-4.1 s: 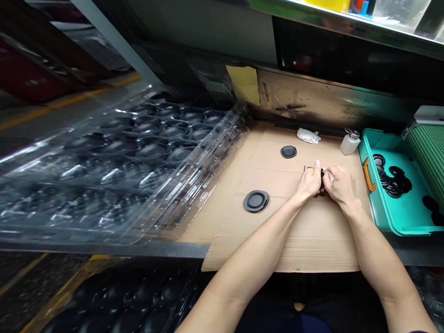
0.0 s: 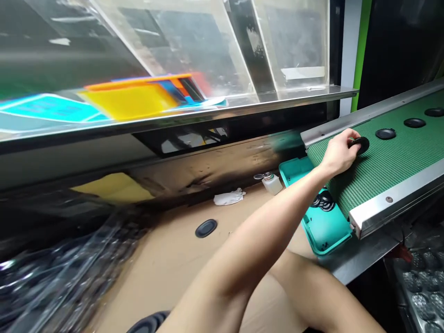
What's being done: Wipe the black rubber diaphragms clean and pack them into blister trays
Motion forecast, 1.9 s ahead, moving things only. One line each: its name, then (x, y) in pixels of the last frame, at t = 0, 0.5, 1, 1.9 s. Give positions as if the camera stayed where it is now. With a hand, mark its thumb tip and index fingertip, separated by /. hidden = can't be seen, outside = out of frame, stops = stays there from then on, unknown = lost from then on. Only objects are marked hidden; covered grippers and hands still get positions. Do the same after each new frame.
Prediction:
black rubber diaphragm: (359, 145) (215, 236) (213, 239) (223, 241)
cream wiping sponge: hidden (245, 216) (223, 230) (226, 233)
left hand: (364, 145)/(363, 141) (220, 229)/(218, 223) (198, 223)/(224, 222) (220, 225)/(238, 218)

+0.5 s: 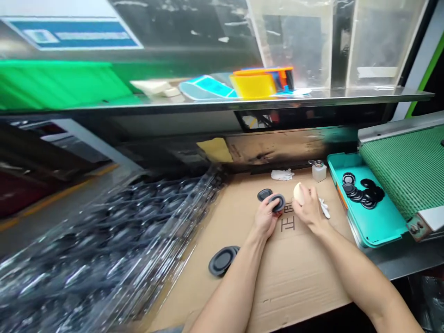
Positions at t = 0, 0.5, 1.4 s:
cream wiping sponge: (298, 193) (283, 199) (283, 203)
left hand: (282, 198)/(278, 193) (268, 189)/(285, 193) (278, 196)/(292, 193)
right hand: (294, 200)/(299, 184) (278, 207)/(281, 195) (279, 208)/(280, 197)

